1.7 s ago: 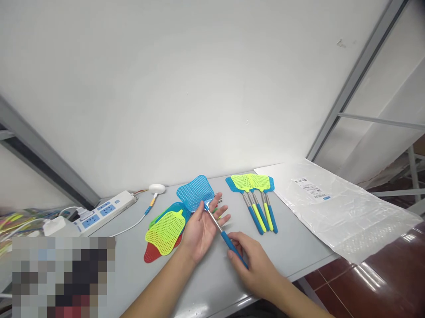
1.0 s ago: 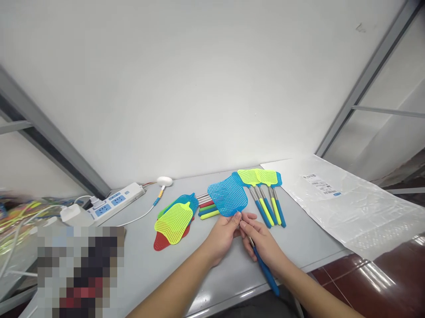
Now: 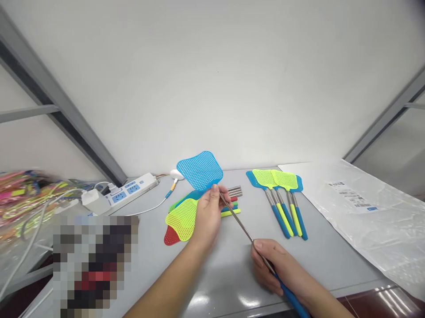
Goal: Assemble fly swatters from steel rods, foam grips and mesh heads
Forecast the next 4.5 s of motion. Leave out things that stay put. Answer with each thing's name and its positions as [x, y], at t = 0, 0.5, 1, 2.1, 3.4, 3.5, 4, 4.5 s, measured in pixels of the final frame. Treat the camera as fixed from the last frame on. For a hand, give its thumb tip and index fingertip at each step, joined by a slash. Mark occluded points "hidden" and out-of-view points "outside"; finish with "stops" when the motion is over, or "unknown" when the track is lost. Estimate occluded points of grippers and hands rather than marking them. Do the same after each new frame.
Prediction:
blue telescopic fly swatter: [239, 223] [244, 216] [200, 215] [178, 234] [178, 259] [184, 265] [199, 260] [238, 257]
left hand: [217, 184]/[226, 191] [246, 207]/[256, 230] [167, 187]/[181, 204] [141, 220]/[157, 228] [201, 257]/[216, 253] [208, 258]/[223, 254] [163, 262]/[177, 252] [205, 262]/[218, 253]
right hand: [253, 238]/[259, 266] [254, 230]/[258, 253] [246, 250]/[266, 265] [302, 262]/[311, 266] [305, 263]/[301, 258] [305, 266]/[300, 261] [325, 264]/[318, 253] [335, 263]/[327, 250]

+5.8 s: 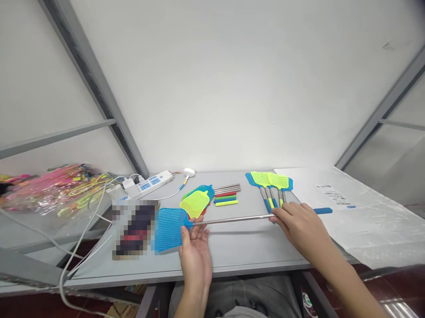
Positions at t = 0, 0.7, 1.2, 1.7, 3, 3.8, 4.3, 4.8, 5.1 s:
blue telescopic fly swatter: [239, 219] [211, 224] [216, 226] [236, 210] [269, 191] [262, 183] stops
steel telescopic rod: [226, 186] [226, 186] [226, 186] [226, 186] [226, 186] [226, 186] [221, 185] [233, 172] [243, 164]
left hand: [183, 224]/[192, 217] [197, 223]/[204, 214] [199, 217]/[207, 212] [226, 225]/[232, 219] [230, 231]/[232, 226] [217, 213]/[220, 210] [226, 213]/[227, 208] [223, 213]/[224, 207] [222, 216]/[224, 214]
right hand: [272, 215]/[276, 216] [238, 228]/[241, 228] [248, 243]/[253, 260] [253, 226]/[255, 231] [274, 196]/[274, 194] [235, 195]/[233, 195] [222, 185]/[221, 186] [235, 174]/[233, 174] [242, 168]/[237, 170]

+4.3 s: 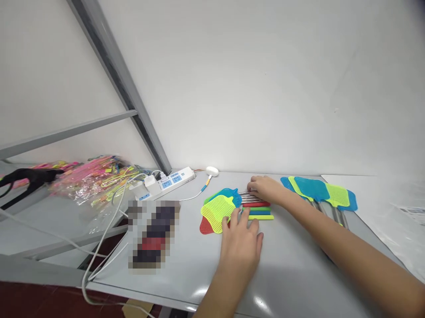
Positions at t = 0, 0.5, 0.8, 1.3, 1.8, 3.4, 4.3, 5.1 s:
steel telescopic rod: [251, 192] [272, 181] [302, 177] [278, 210] [324, 214] [358, 274] [273, 257] [266, 242]
blue foam grip: [260, 213] [260, 213] [260, 213] [251, 214] [295, 196] [258, 254] [252, 256] [252, 245]
neon yellow foam grip: [260, 217] [266, 228] [270, 239] [267, 238] [266, 221] [286, 256] stops
left hand: [259, 233]/[259, 226] [255, 233]/[256, 224] [253, 236]/[255, 233] [251, 235]/[254, 233] [256, 216]/[257, 208] [275, 254]/[266, 277] [265, 260]/[271, 252] [263, 245]/[267, 246]
right hand: [250, 190]/[250, 191] [272, 180]/[269, 180] [291, 179]/[280, 179] [261, 215]/[259, 215] [295, 205]/[297, 202] [317, 203]/[299, 223] [245, 230]/[240, 243] [242, 201]/[240, 221]

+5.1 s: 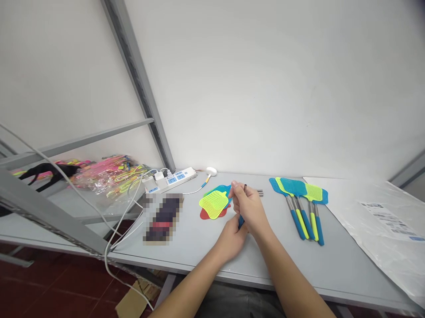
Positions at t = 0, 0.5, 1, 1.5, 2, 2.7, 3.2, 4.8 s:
steel telescopic rod: [244, 198] [243, 204] hidden hidden hidden [270, 201] [269, 202] [215, 201]
blue foam grip: [241, 222] [240, 219] [239, 220] hidden hidden [255, 213] [258, 218] [216, 223]
blue mesh swatter head: [222, 191] [222, 191] [222, 191] [222, 191] [222, 191] [222, 191] [222, 191] [237, 185]
left hand: [249, 222]/[253, 224] [247, 222]/[253, 220] [247, 222]/[252, 219] [245, 226]/[252, 219] [245, 227]/[252, 221] [252, 222]/[251, 228] [255, 233]/[246, 241] [222, 200]/[226, 200]
right hand: [232, 183]/[231, 198] [244, 184]/[241, 201] [239, 187]/[239, 204] [236, 192]/[238, 208] [237, 193]/[239, 209] [295, 180]/[280, 193] [289, 179]/[276, 194] [243, 175]/[250, 177]

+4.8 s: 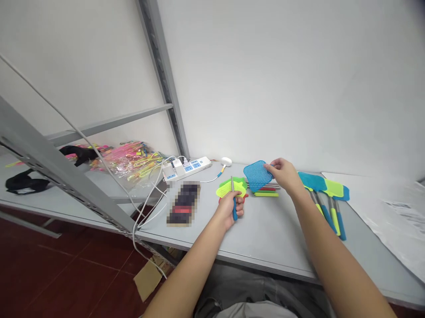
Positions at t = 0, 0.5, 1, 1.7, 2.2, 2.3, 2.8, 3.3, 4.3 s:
steel telescopic rod: [233, 190] [276, 202] [266, 205] [275, 222] [276, 222] [275, 223] [272, 224] [272, 222] [291, 229]
blue foam grip: [234, 210] [268, 215] [263, 222] [261, 228] [261, 228] [261, 229] hidden hidden [276, 230]
blue mesh swatter head: [258, 175] [310, 210] [297, 213] [320, 209] [323, 214] [322, 213] [317, 218] [317, 219] [352, 227]
left hand: [241, 189]/[243, 190] [281, 213]/[279, 217] [269, 212]/[274, 217] [273, 227]/[274, 231] [273, 228]/[274, 232] [271, 229]/[274, 230] [266, 231]/[268, 225] [265, 226]/[267, 218] [272, 233]/[273, 228]
right hand: [265, 165]/[272, 168] [325, 217]/[327, 218] [297, 219]/[292, 216] [313, 215]/[309, 220] [311, 218]/[310, 227] [310, 218]/[312, 231] [303, 223]/[302, 222] [302, 223]/[298, 222] [307, 220]/[297, 227]

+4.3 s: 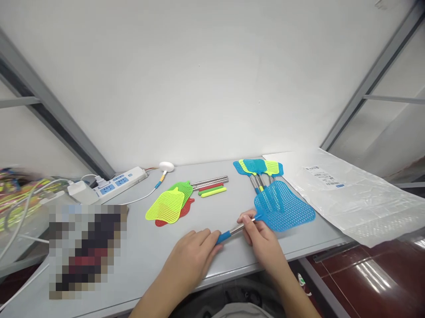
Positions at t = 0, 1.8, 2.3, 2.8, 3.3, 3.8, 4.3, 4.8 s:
steel telescopic rod: [235, 231] [212, 214] [212, 220] [214, 223] [217, 225] [222, 219] [261, 219] [249, 210]
blue foam grip: [222, 238] [157, 224] [148, 234] [160, 229] [155, 236] [112, 240] [170, 235] [112, 233]
blue mesh swatter head: [284, 207] [289, 200] [283, 203] [288, 215] [295, 213] [331, 199] [365, 198] [366, 186]
right hand: [246, 216]/[241, 226] [261, 199]/[256, 204] [256, 204]/[252, 208] [230, 214]/[220, 219] [241, 216]/[234, 226] [293, 197]/[289, 204] [246, 215]/[239, 225] [280, 200]/[274, 209]

